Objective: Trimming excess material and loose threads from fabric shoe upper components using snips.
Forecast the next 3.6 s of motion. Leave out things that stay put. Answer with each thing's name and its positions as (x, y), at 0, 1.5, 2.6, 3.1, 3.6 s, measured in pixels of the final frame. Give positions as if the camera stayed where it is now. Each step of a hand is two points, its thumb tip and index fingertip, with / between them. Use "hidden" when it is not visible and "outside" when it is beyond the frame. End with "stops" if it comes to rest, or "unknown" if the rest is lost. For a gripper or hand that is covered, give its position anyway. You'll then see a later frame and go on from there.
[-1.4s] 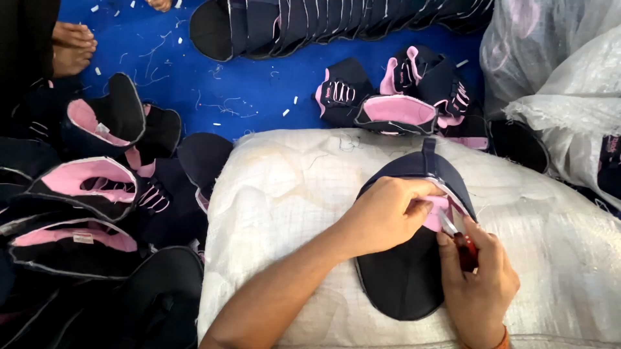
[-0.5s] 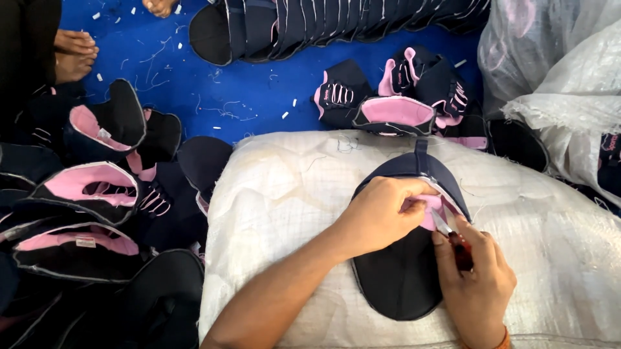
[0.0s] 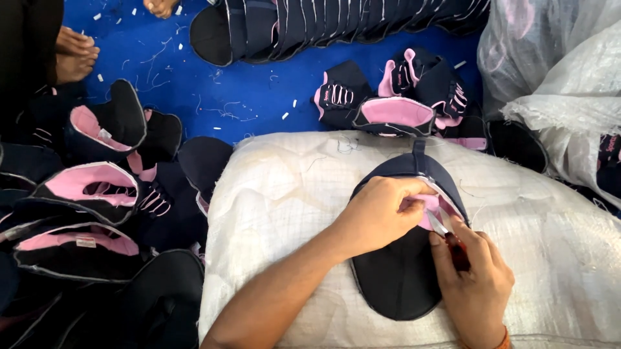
red-handled thread snips: (450, 239) (456, 148) hidden hidden hidden
navy shoe upper with pink lining: (406, 236) (412, 195) (497, 147) (489, 161) (499, 163)
left hand: (422, 205)/(435, 194) (430, 204)/(446, 181) (414, 173)/(430, 128) (442, 195)/(439, 174) (445, 194)/(441, 176)
right hand: (434, 236)/(454, 222) (444, 156)/(436, 152) unknown

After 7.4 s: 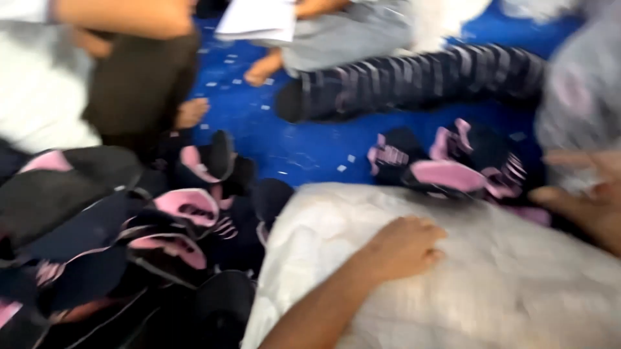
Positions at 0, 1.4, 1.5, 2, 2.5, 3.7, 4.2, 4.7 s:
red-handled thread snips: hidden (534, 239) (528, 234) (519, 237) (511, 250) (552, 236) (536, 226) (525, 236)
navy shoe upper with pink lining: (446, 179) (456, 220) (453, 222) (450, 227) (443, 245) (442, 230) (446, 235) (446, 259)
left hand: (437, 256)/(434, 244) (414, 225)/(408, 210) (417, 226)/(411, 210) (416, 219)/(393, 162) (365, 173)/(362, 178) (428, 228)/(407, 215) (411, 213)/(408, 209) (443, 239)/(442, 215)
right hand: (560, 182)/(571, 163) (492, 260)/(512, 197) (487, 261)/(504, 194) (479, 277)/(502, 208) (489, 283)/(479, 205) (498, 238)/(522, 195) (491, 232)/(497, 203) (487, 235)/(505, 214)

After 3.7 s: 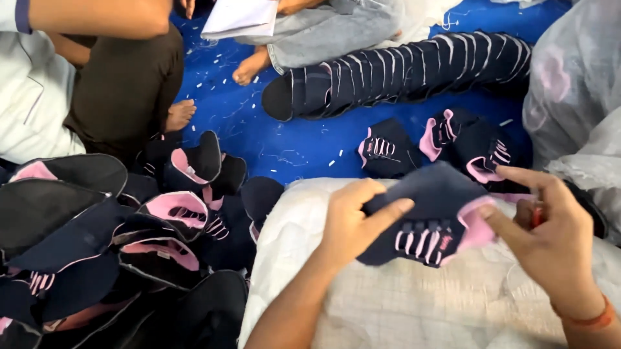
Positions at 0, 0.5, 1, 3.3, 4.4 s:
red-handled thread snips: (538, 211) (522, 203) (511, 214) (569, 202) (500, 229)
navy shoe upper with pink lining: (429, 215) (433, 219) (434, 244) (465, 188) (435, 181)
left hand: (411, 214)/(391, 203) (393, 200)/(391, 197) (425, 224)/(422, 199) (395, 231)/(429, 198) (426, 245)/(412, 212)
right hand: (485, 218)/(505, 173) (478, 213)/(483, 183) (473, 216)/(490, 194) (536, 198)/(522, 167) (456, 229)/(477, 194)

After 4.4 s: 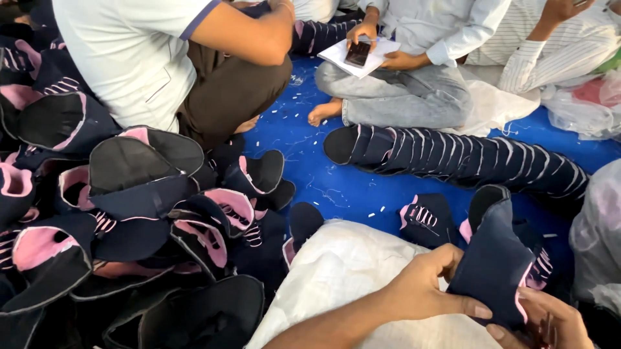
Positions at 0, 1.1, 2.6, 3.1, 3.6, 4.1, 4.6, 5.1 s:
red-handled thread snips: (548, 332) outside (605, 319) outside outside (573, 342) outside outside
navy shoe upper with pink lining: (493, 262) (532, 292) (511, 285) (524, 301) (550, 315) (452, 330) (430, 348) outside
left hand: (483, 313)/(473, 279) (452, 243)/(443, 216) (483, 300)/(476, 298) (423, 232)/(437, 210) (440, 284)/(500, 280) (405, 322)/(407, 307) (421, 305)/(427, 268) (464, 343)/(474, 324)
right hand: (499, 316)/(530, 289) outside (587, 315)/(563, 291) outside/(612, 313) outside (519, 345)/(534, 284) outside/(453, 327) outside/(474, 327)

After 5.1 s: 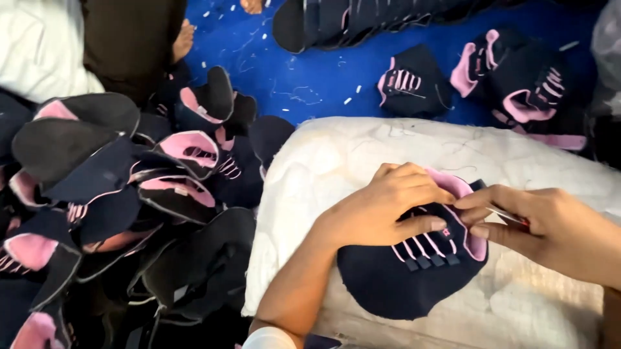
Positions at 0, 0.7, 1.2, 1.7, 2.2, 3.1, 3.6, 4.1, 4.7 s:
red-handled thread snips: (510, 218) (512, 209) (541, 237) (576, 220) (541, 193) outside outside (613, 329) (534, 102)
navy shoe upper with pink lining: (414, 247) (413, 190) (425, 195) (428, 215) (439, 196) outside outside hidden hidden
navy shoe upper with pink lining: (534, 85) (534, 85) (534, 85) (534, 85) (534, 85) (534, 85) (534, 85) (534, 85) (559, 90)
left hand: (438, 228)/(448, 204) (421, 193)/(409, 176) (423, 197)/(423, 190) (433, 206)/(429, 190) (440, 245)/(441, 253) (409, 196)/(403, 146) (422, 189)/(422, 166) (449, 214)/(457, 193) (444, 234)/(455, 218)
right hand: (477, 229)/(460, 201) (500, 223)/(500, 180) (472, 221)/(496, 192) (510, 205)/(521, 198) (511, 210)/(498, 168) outside outside outside (503, 123)/(529, 89)

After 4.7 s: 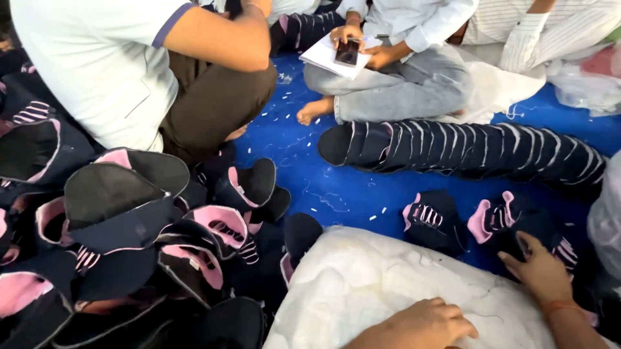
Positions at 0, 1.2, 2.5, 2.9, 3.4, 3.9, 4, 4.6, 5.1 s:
red-handled thread snips: (525, 248) (604, 297) (526, 293) (533, 298) (512, 294) (517, 297) (520, 297) (517, 295) (508, 290)
navy shoe upper with pink lining: (545, 244) (513, 290) (485, 322) (481, 329) (482, 332) (472, 333) (472, 333) (468, 303) (457, 302)
left hand: outside/(468, 338) (468, 324)/(493, 295) (472, 332)/(472, 317) (466, 311)/(457, 307) (463, 309)/(450, 275) (491, 307)/(491, 303) (494, 304)/(491, 299) outside (492, 316)/(493, 321)
right hand: (500, 259)/(520, 237) outside/(607, 283) (504, 319)/(498, 276) (511, 309)/(508, 286) (495, 305)/(491, 280) (491, 297)/(489, 278) (493, 295)/(488, 277) (497, 293)/(488, 268) (494, 295)/(488, 275)

